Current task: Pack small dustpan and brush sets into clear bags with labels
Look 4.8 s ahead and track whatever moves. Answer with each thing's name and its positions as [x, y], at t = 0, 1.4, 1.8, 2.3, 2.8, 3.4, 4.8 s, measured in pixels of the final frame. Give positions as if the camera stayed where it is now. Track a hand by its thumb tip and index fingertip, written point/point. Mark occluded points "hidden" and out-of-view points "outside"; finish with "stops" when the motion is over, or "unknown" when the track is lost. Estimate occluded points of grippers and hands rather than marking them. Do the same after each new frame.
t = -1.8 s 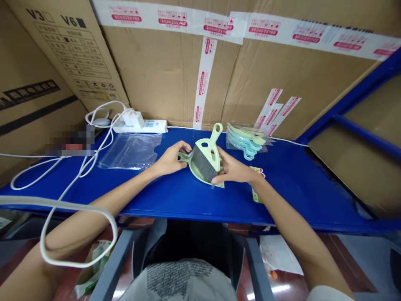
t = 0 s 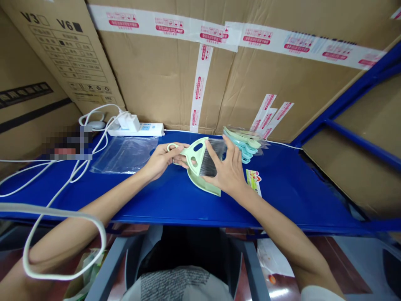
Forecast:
small green brush with grey bristles: [197, 156] [197, 167] [196, 172] [194, 173] [195, 166] [192, 162] [189, 172]
small green dustpan: [204, 173] [203, 176] [201, 178] [200, 179] [201, 169] [197, 165] [194, 169]
yellow-green paper label: [254, 182] [254, 182] [254, 182] [254, 182] [254, 182] [254, 182] [231, 167]
left hand: [187, 148]/[191, 149] [185, 159]/[181, 157] [188, 161]/[185, 162] [189, 165]/[186, 163] [185, 161]/[186, 159] [182, 157]/[181, 157] [181, 167]/[186, 153]
right hand: [202, 175]/[204, 142] [198, 188]/[193, 165] [197, 191]/[193, 168] [197, 191]/[192, 171] [199, 184]/[193, 164] [222, 167]/[221, 169] [231, 153]/[230, 151]

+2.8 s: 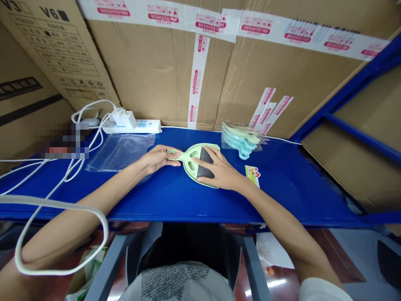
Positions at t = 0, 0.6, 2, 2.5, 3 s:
small green brush with grey bristles: [194, 161] [191, 157] [188, 167] [198, 177] [198, 177]
small green dustpan: [200, 165] [196, 161] [193, 165] [200, 174] [199, 174]
yellow-green paper label: [253, 176] [253, 176] [230, 161] [201, 158] [200, 165]
left hand: [184, 157]/[184, 154] [180, 152]/[179, 153] [180, 162]/[184, 148] [185, 171]/[187, 150] [187, 158]/[190, 156]
right hand: [198, 179]/[192, 160] [221, 162]/[221, 164] [230, 147]/[230, 146] [216, 150]/[211, 151] [209, 166]/[205, 161]

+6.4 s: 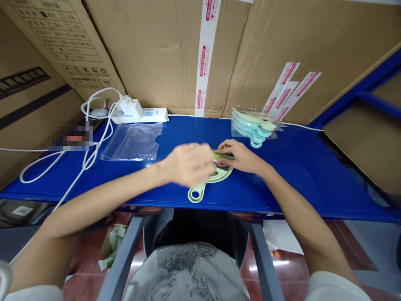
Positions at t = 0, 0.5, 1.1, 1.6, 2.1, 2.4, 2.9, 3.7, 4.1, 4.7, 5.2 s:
small green brush with grey bristles: [216, 173] [207, 170] [208, 169] [208, 167] [209, 167] [205, 154] [205, 152] [206, 146] [210, 142] [215, 138] [217, 136]
small green dustpan: [218, 170] [209, 167] [210, 165] [209, 164] [211, 164] [211, 153] [211, 151] [213, 146] [219, 143] [222, 139] [225, 137]
yellow-green paper label: [222, 156] [214, 158] [213, 158] [212, 158] [213, 157] [215, 150] [217, 150] [221, 145] [226, 143] [229, 139] [232, 137]
clear plastic bag: [132, 141] [132, 141] [132, 141] [132, 141] [132, 141] [132, 141] [132, 141] [132, 141] [132, 141] [137, 142] [183, 165]
left hand: [204, 152]/[205, 156] [201, 151]/[206, 151] [200, 152]/[203, 155] [199, 209]/[192, 202] [196, 209]/[187, 201] [184, 173]/[180, 173] [199, 163]/[194, 130] [192, 158]/[204, 138] [191, 141]/[195, 134] [153, 130]/[136, 131] [170, 155]/[176, 146]
right hand: [216, 161]/[211, 155] [223, 153]/[220, 150] [225, 157]/[221, 154] [225, 156]/[221, 153] [229, 150]/[226, 149] [235, 146]/[231, 145] [234, 147]/[232, 145] [231, 137]/[223, 138] [233, 135]/[227, 133] [235, 131]/[230, 131] [239, 132]/[234, 128]

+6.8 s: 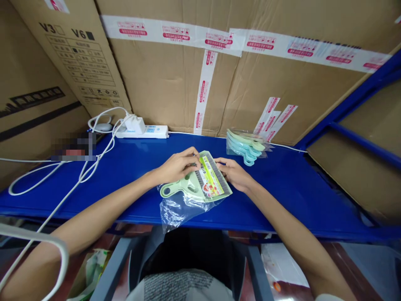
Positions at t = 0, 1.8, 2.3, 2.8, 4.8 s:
small green brush with grey bristles: [195, 181] [203, 153] [202, 152] [203, 153] hidden
small green dustpan: [203, 179] [211, 155] [210, 154] [210, 155] hidden
yellow-green paper label: [211, 177] [217, 154] [217, 154] [217, 156] hidden
clear plastic bag: [187, 199] [202, 156] [201, 155] [202, 156] hidden
left hand: [199, 167]/[199, 170] [180, 144]/[188, 145] [180, 143]/[188, 144] [180, 144]/[189, 144] [182, 140]/[191, 148]

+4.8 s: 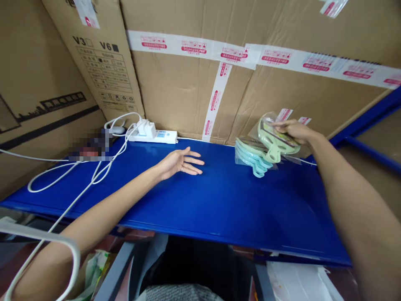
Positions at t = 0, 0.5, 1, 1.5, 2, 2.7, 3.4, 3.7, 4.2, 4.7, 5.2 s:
small green brush with grey bristles: hidden [262, 148] [253, 145] [257, 146] stops
small green dustpan: hidden [260, 149] [250, 147] [254, 148] stops
clear plastic bag: hidden [260, 146] [252, 144] [256, 145] stops

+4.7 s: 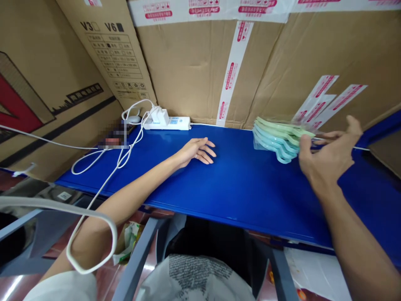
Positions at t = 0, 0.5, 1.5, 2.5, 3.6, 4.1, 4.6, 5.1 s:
small green brush with grey bristles: [283, 129] [283, 129] [283, 129] [283, 129] [282, 129] [282, 129] [293, 110] [249, 144]
small green dustpan: [279, 130] [279, 130] [279, 130] [279, 130] [278, 131] [278, 131] [284, 109] [239, 145]
yellow-green paper label: hidden hidden hidden hidden hidden hidden [275, 99] [216, 144]
clear plastic bag: [281, 126] [281, 126] [281, 126] [281, 126] [280, 127] [281, 127] [284, 107] [241, 146]
bagged green dustpan and brush set: [278, 135] [278, 135] [278, 135] [278, 135] [277, 135] [277, 135] [282, 123] [240, 158]
left hand: [210, 137]/[213, 147] [207, 134]/[213, 143] [207, 130]/[220, 136] [206, 163]/[220, 142] [211, 153]/[215, 143] [210, 153]/[215, 145] [210, 147]/[213, 142] [209, 138]/[214, 140]
right hand: [298, 141]/[342, 115] [276, 151]/[269, 150] [269, 155]/[262, 155] [270, 155]/[262, 155] [286, 142]/[299, 132] [289, 140]/[301, 132] [311, 139]/[321, 128] [274, 148]/[287, 141]

